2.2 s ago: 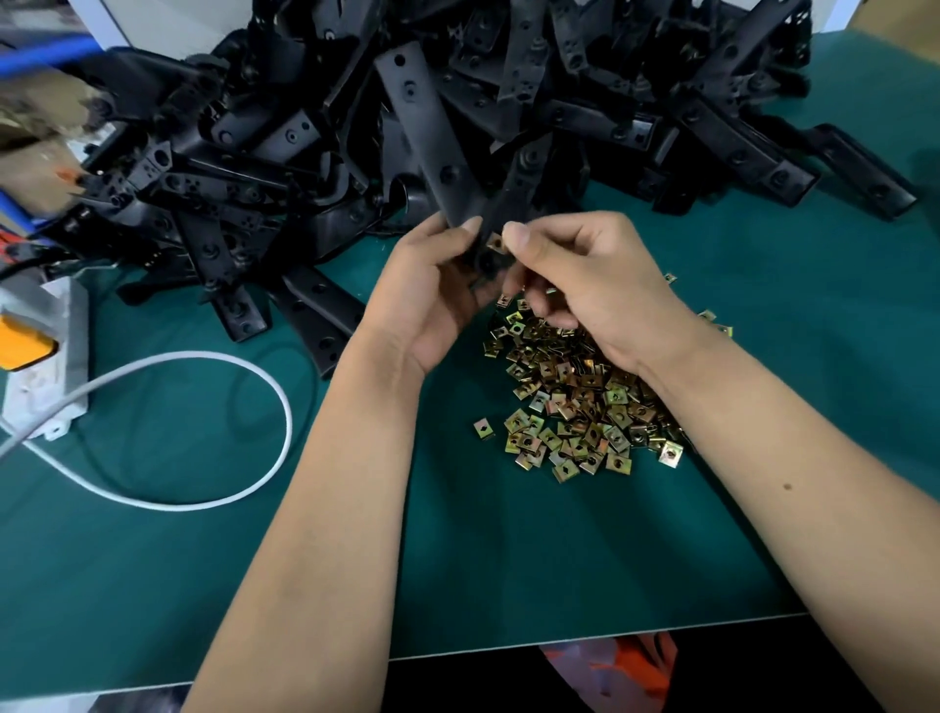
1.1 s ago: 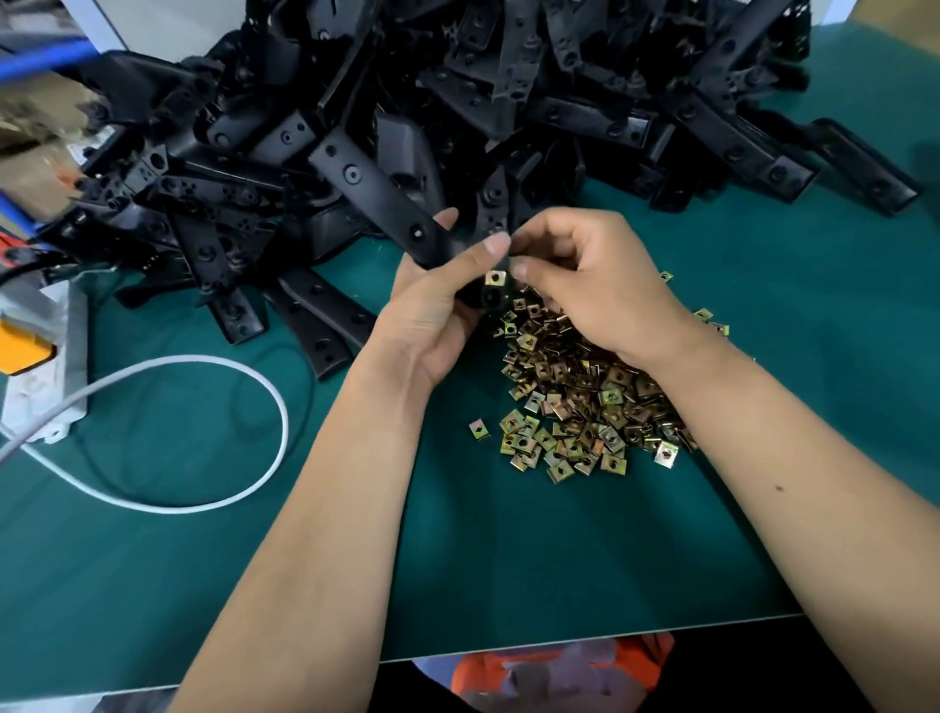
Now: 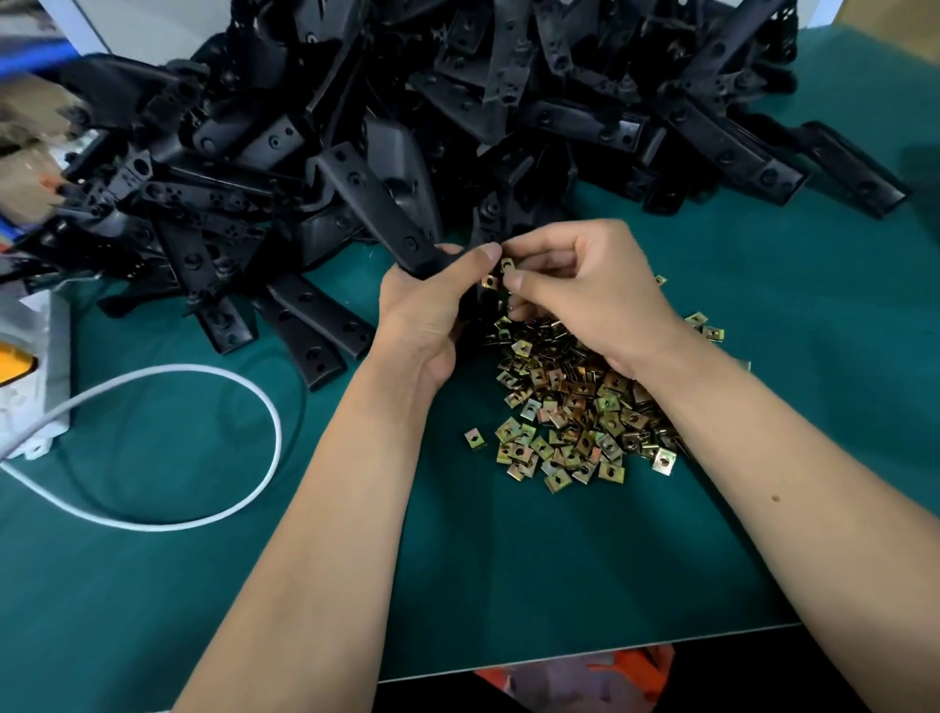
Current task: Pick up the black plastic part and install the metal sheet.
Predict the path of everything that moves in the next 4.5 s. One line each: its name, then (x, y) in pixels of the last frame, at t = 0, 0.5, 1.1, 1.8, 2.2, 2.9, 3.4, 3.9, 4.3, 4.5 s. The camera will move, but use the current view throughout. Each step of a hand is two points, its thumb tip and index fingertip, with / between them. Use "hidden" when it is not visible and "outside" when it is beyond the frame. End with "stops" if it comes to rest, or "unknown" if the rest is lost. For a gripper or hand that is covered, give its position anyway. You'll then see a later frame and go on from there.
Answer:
black plastic bracket: (433, 262) (436, 265) (450, 259) (446, 264) (447, 262) (453, 265) (458, 266) (462, 269) (458, 264) (454, 263)
brass metal clip: (491, 282) (490, 288) (495, 292) (501, 296) (500, 290) (508, 294) (521, 289) (528, 287) (524, 291) (514, 290)
brass metal clip: (507, 266) (533, 246) (531, 241) (527, 235) (523, 241) (526, 243) (532, 239) (536, 238) (523, 237) (519, 242)
left hand: (502, 260)/(478, 259) (506, 263)/(480, 269) (523, 277)/(475, 256) (514, 267)/(481, 255) (507, 257)/(481, 254) (509, 258)/(510, 246) (526, 257)/(528, 249) (535, 257)/(533, 254) (531, 261)/(531, 251) (515, 254)/(516, 254)
right hand: (513, 279)/(505, 251) (531, 265)/(545, 249) (529, 264)/(525, 256) (535, 247)/(534, 235) (530, 253)/(526, 242) (528, 252)/(545, 233) (534, 249)/(566, 239) (537, 247)/(576, 243) (530, 249)/(534, 224) (529, 245)/(524, 244)

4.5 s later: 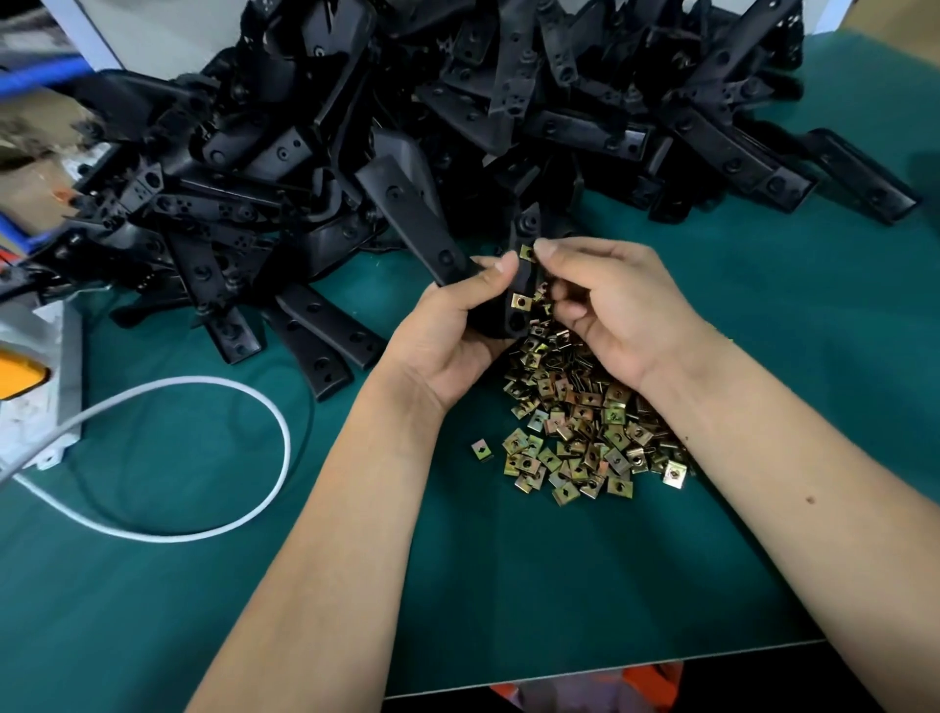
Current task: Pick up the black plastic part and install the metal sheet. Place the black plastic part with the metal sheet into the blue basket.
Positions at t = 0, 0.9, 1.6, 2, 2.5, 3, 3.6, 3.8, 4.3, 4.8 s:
black plastic bracket: (461, 275) (458, 278) (443, 270) (450, 272) (617, 237) outside outside outside hidden hidden
brass metal clip: (521, 301) (514, 317) (500, 278) (506, 286) hidden hidden outside outside hidden hidden
brass metal clip: (526, 253) (522, 269) (494, 226) (508, 237) hidden hidden outside outside hidden hidden
left hand: (522, 265)/(522, 265) (512, 278)/(507, 280) (479, 242)/(486, 247) (488, 250)/(495, 255) (637, 220)/(624, 222) outside outside outside (658, 260)/(660, 240) (290, 306)/(294, 300)
right hand: (535, 255)/(530, 255) (529, 274)/(526, 285) (506, 279)/(504, 291) (510, 287)/(512, 300) (648, 233)/(663, 225) outside outside outside (688, 301)/(669, 306) (374, 343)/(389, 323)

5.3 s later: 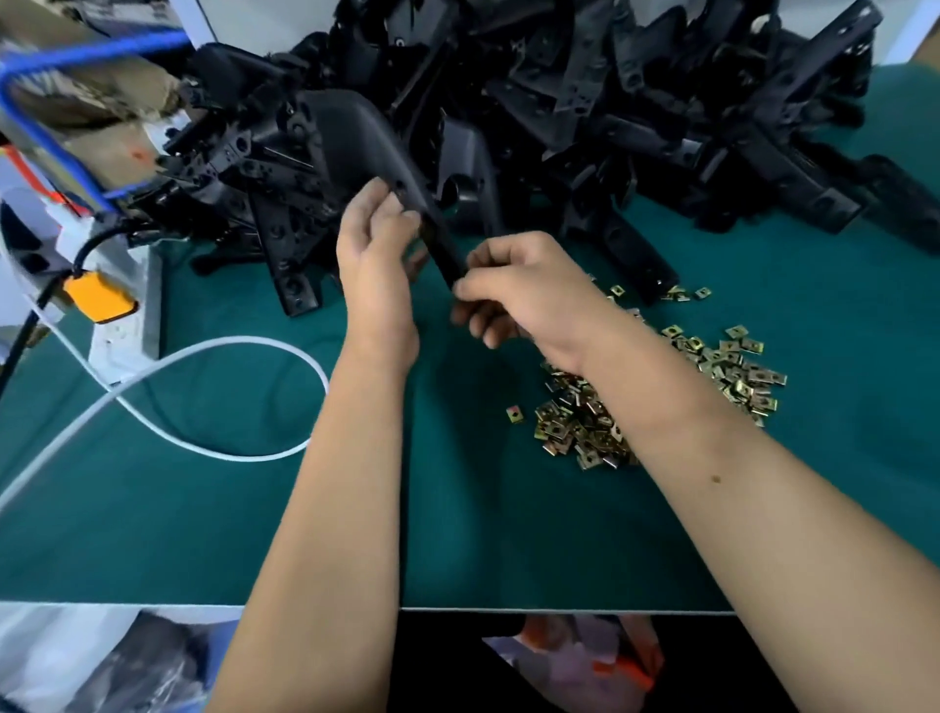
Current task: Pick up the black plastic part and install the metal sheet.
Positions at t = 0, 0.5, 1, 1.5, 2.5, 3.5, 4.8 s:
black plastic bracket: (379, 154) (491, 198) (514, 253) (525, 260) (531, 264) stops
brass metal clip: (514, 413) (535, 356) (554, 302) (573, 250) (571, 262) (575, 272) (561, 265)
left hand: (405, 220)/(397, 199) (492, 228)/(471, 224) (536, 263)/(491, 277) (569, 270)/(515, 285) (572, 276)/(507, 292) (582, 283)/(519, 279) (571, 269)/(513, 280)
right hand: (459, 295)/(464, 294) (503, 423)/(498, 387) (565, 240)/(576, 249) (584, 246)/(578, 242) (577, 258)/(573, 257) (579, 266)/(594, 236) (584, 242)/(579, 278)

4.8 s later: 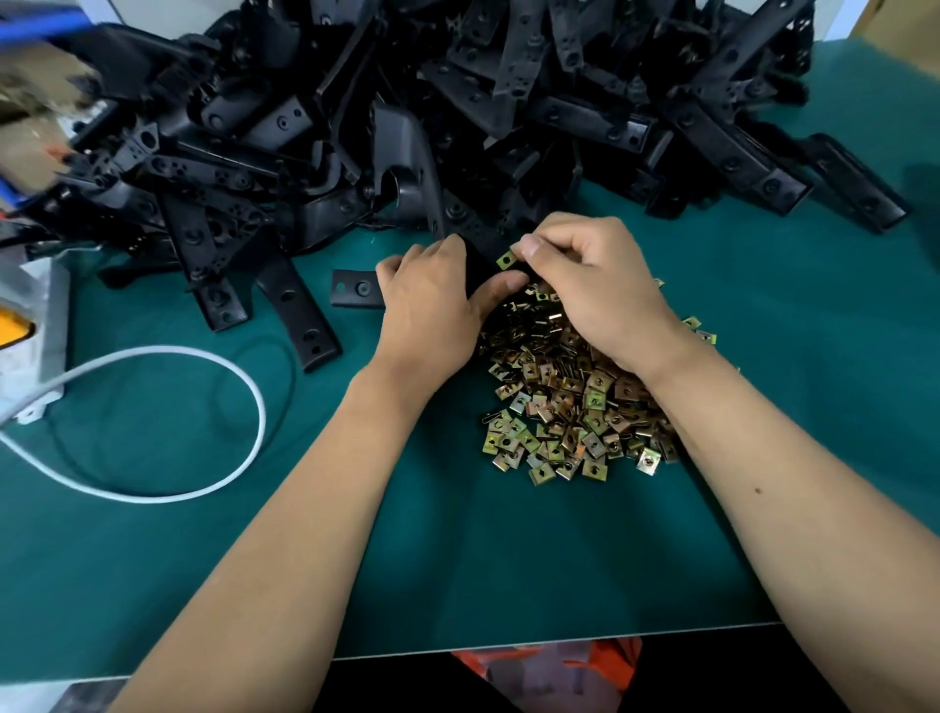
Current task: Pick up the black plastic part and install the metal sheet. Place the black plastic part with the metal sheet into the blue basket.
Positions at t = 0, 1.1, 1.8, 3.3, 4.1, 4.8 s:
black plastic bracket: (479, 265) (422, 234) (460, 254) (492, 275) (506, 276) outside
brass metal clip: (508, 260) (448, 213) (501, 255) (536, 290) (545, 299) hidden
left hand: (518, 265)/(458, 278) (450, 211)/(370, 178) (504, 259)/(436, 167) (541, 300)/(487, 179) (553, 312)/(512, 177) outside
right hand: (528, 236)/(527, 274) (495, 313)/(498, 304) (524, 247)/(516, 224) (533, 234)/(541, 200) (536, 250)/(539, 209) outside

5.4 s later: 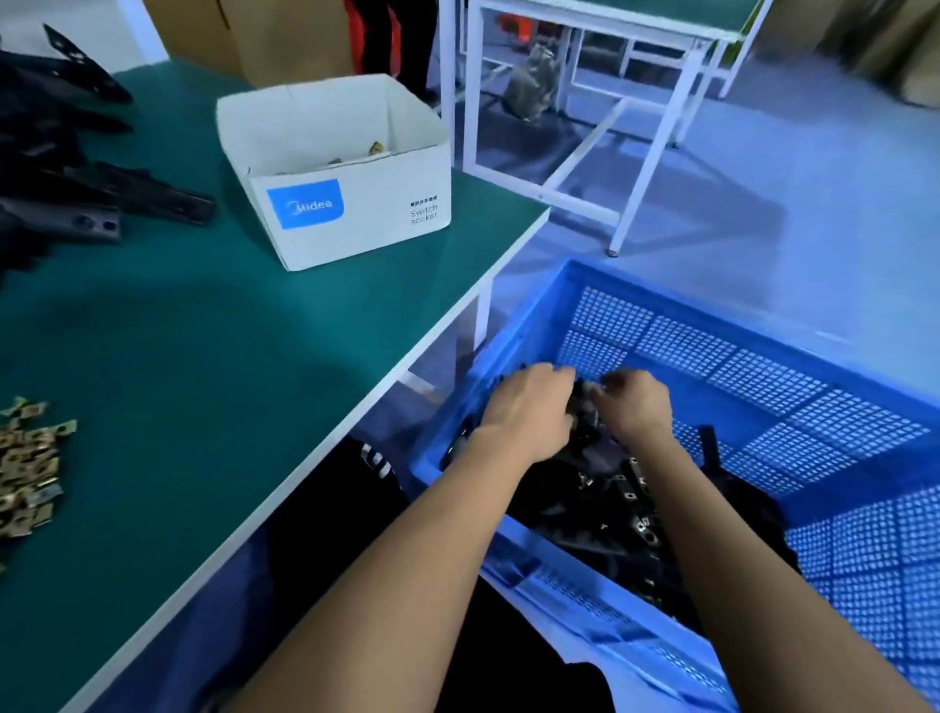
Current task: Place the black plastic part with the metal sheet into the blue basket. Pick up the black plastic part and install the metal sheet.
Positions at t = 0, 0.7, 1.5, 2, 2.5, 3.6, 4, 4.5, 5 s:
left hand: (565, 408)/(563, 377) outside outside outside outside outside outside outside outside
right hand: (586, 383)/(600, 398) (62, 313)/(77, 320) outside outside outside outside outside outside outside

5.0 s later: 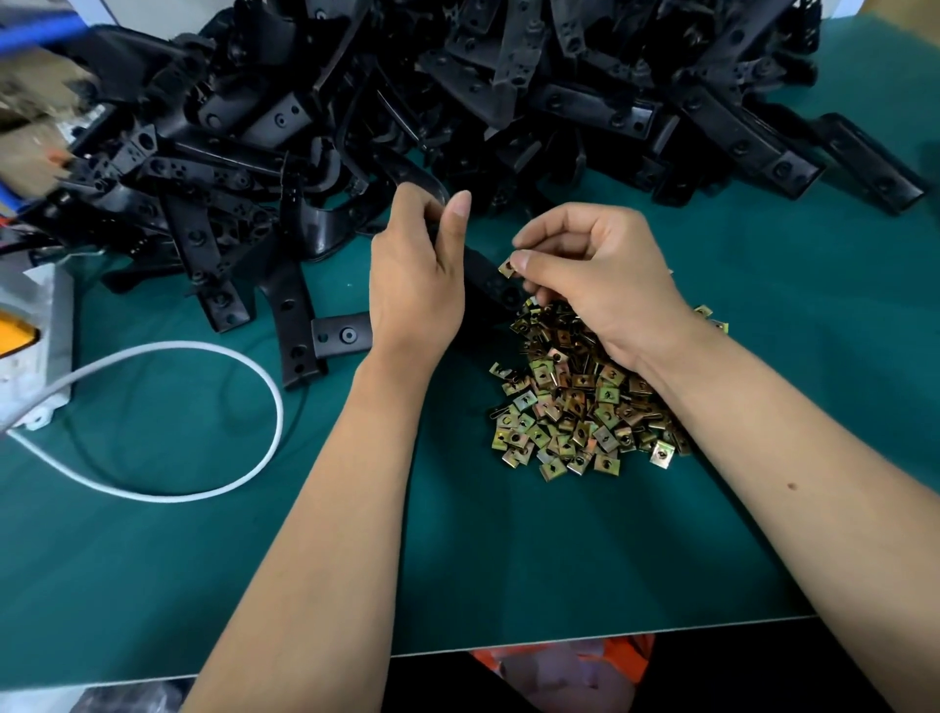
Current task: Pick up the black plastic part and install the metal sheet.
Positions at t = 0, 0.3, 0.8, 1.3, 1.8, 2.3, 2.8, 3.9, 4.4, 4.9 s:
black plastic bracket: (470, 285) (475, 291) (435, 298) (458, 278) (474, 292) (488, 293) (485, 292) (496, 295) (506, 298) (501, 291)
brass metal clip: (507, 269) (508, 273) (501, 290) (475, 262) (497, 287) (507, 310) (502, 305) (511, 315) (519, 321) (518, 307)
brass metal clip: hidden hidden hidden hidden hidden (526, 249) (512, 255) (516, 267) (523, 271) (503, 265)
left hand: (455, 192)/(438, 233) (446, 191)/(437, 230) (444, 193)/(438, 221) (420, 184)/(404, 217) (435, 228)/(456, 226) (460, 225)/(482, 229) (453, 219)/(475, 223) (467, 215)/(484, 219) (485, 212)/(504, 216) (461, 216)/(479, 226)
right hand: (514, 264)/(518, 252) (516, 271)/(517, 252) (509, 289)/(508, 263) (509, 285)/(515, 287) (530, 302)/(519, 291) (532, 239)/(519, 238) (525, 263)/(511, 247) (520, 273)/(526, 250) (524, 279)/(542, 250) (522, 253)/(513, 273)

